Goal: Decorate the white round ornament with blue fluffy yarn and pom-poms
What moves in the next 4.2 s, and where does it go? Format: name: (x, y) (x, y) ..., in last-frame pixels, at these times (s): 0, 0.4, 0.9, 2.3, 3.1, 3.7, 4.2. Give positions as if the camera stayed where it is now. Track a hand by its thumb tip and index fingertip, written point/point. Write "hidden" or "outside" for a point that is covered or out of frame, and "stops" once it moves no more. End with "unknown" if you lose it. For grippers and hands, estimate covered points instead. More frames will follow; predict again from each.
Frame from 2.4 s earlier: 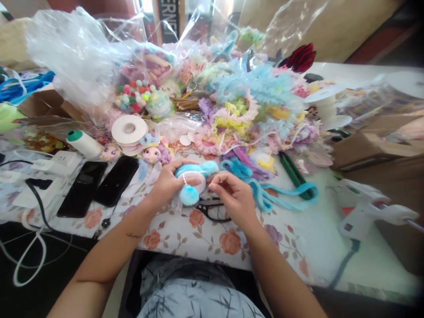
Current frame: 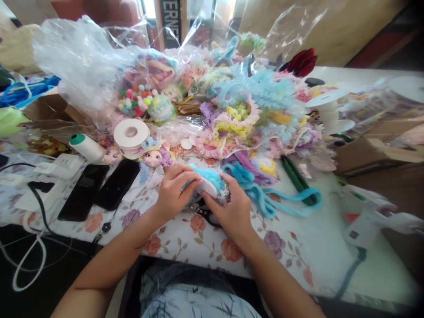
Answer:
white round ornament with blue trim and pom-poms: (207, 185) (204, 188) (204, 188) (203, 191) (216, 179) (209, 185) (207, 185)
left hand: (199, 180)/(201, 179) (194, 177)/(195, 182) (190, 174)/(195, 180) (193, 175)/(195, 179) (177, 169)/(181, 180) (195, 174)/(200, 168) (200, 174)/(202, 183)
right hand: (205, 190)/(217, 174) (201, 193)/(213, 177) (202, 192)/(213, 177) (200, 194)/(210, 179) (217, 181)/(224, 173) (208, 185)/(216, 177) (204, 188)/(215, 177)

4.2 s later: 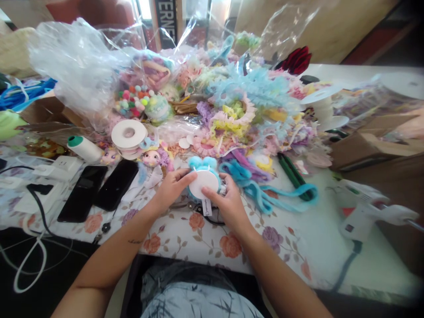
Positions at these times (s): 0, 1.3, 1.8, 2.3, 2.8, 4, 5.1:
white round ornament with blue trim and pom-poms: (204, 183) (206, 189) (205, 188) (205, 187) (203, 188) (154, 154) (180, 168)
long blue fluffy yarn strand: (264, 193) (264, 193) (264, 193) (264, 193) (264, 193) (264, 193) (258, 181)
left hand: (197, 173)/(200, 182) (205, 184)/(203, 172) (204, 180)/(201, 170) (203, 180)/(201, 167) (201, 181)/(198, 165) (157, 151)/(153, 142) (185, 165)/(183, 158)
right hand: (202, 186)/(213, 175) (209, 179)/(213, 178) (212, 180)/(213, 175) (211, 180)/(213, 176) (208, 181)/(209, 179) (208, 192)/(207, 196) (256, 175)/(263, 177)

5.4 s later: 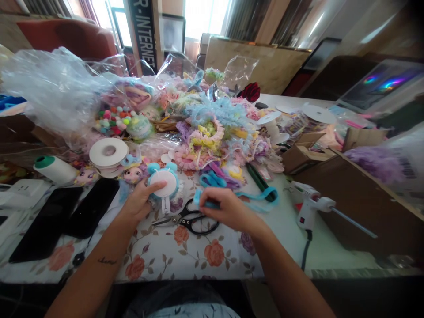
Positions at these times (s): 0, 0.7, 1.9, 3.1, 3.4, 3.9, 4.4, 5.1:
white round ornament with blue trim and pom-poms: (163, 183) (162, 182) (165, 185) (170, 191) (173, 197) (173, 196) (175, 194) (179, 193)
long blue fluffy yarn strand: (240, 198) (222, 184) (237, 195) (245, 198) (236, 199) (232, 197) stops
left hand: (168, 181)/(166, 172) (167, 179)/(166, 172) (170, 183)/(168, 175) (176, 193)/(172, 175) (181, 204)/(179, 184) (182, 209)/(182, 187) (180, 203)/(180, 181) (183, 202)/(183, 183)
right hand: (202, 207)/(204, 209) (219, 182)/(220, 182) (223, 177)/(224, 184) (197, 180)/(199, 182) (185, 197)/(186, 200) (182, 198)/(177, 202) (184, 199)/(182, 196) (185, 201)/(184, 203)

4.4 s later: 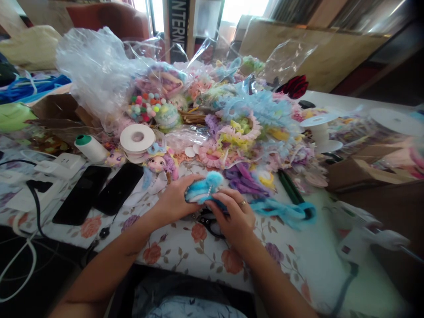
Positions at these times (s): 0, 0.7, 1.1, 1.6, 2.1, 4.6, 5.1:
white round ornament with blue trim and pom-poms: (200, 192) (205, 192) (205, 193) (208, 195) (207, 195) (210, 196) (211, 196)
long blue fluffy yarn strand: (275, 209) (277, 209) (277, 210) (282, 210) (282, 210) (286, 213) (287, 213)
left hand: (205, 202)/(205, 178) (207, 202)/(209, 181) (210, 205)/(211, 183) (211, 207)/(211, 184) (204, 205)/(211, 184) unknown
right hand: (210, 199)/(210, 196) (211, 202)/(210, 204) (209, 201)/(214, 201) (213, 202)/(218, 201) (215, 203)/(220, 204) (220, 187)/(215, 185) (221, 186)/(217, 184)

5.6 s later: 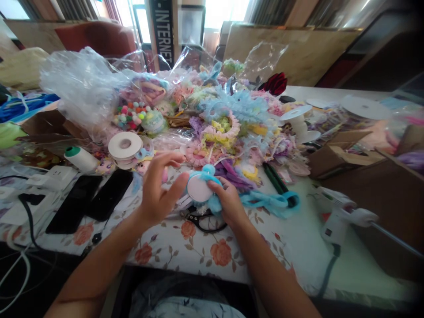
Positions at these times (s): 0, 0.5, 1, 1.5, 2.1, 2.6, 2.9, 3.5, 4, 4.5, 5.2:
white round ornament with blue trim and pom-poms: (199, 187) (199, 185) (197, 190) (193, 194) (191, 193) (195, 200) (197, 208) (190, 183) (187, 183) (194, 193) (195, 194)
long blue fluffy yarn strand: (264, 201) (263, 203) (260, 210) (267, 212) (257, 205) (260, 205) (259, 205) (256, 206) (261, 210) (249, 209) (252, 208)
left hand: (185, 177)/(183, 160) (199, 195)/(195, 166) (200, 203)/(196, 176) (200, 201)/(193, 177) (197, 193)/(193, 179) (198, 198)/(200, 191) (200, 204)/(204, 199) (191, 190)/(194, 172) (191, 188)/(189, 168) (193, 200)/(199, 182) (192, 200)/(199, 183)
right hand: (207, 180)/(207, 179) (203, 187)/(207, 182) (199, 194)/(203, 181) (227, 182)/(232, 182) (206, 203)/(212, 181) (213, 194)/(211, 185) (208, 196)/(206, 188) (208, 193)/(209, 192) (221, 193)/(222, 190) (204, 210)/(197, 211) (203, 204)/(203, 205)

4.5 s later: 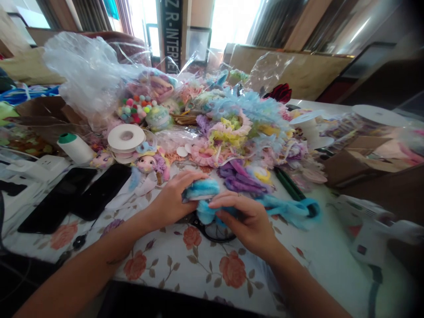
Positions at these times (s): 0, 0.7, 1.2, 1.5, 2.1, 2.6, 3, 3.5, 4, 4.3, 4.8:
white round ornament with blue trim and pom-poms: (201, 191) (202, 192) (202, 193) (201, 187) (200, 181) (204, 190) (204, 191) (200, 190) (204, 195) stops
long blue fluffy yarn strand: (278, 208) (279, 208) (278, 208) (278, 207) (290, 211) (282, 210) (279, 210) (278, 211) (273, 208) stops
left hand: (200, 199)/(208, 178) (199, 200)/(208, 179) (197, 202)/(206, 181) (203, 197)/(199, 175) (199, 182)/(192, 166) (203, 202)/(204, 174) (198, 203)/(206, 173) (204, 201)/(205, 175) (207, 208)/(212, 184) (206, 206)/(211, 183) (198, 204)/(211, 183)
right hand: (216, 210)/(208, 209) (213, 203)/(215, 204) (214, 209)/(214, 205) (225, 202)/(226, 195) (243, 186)/(244, 178) (229, 194)/(229, 185) (224, 193)/(225, 187) (218, 209)/(213, 213) (212, 211)/(210, 207) (211, 210)/(208, 206) (214, 207)/(209, 210)

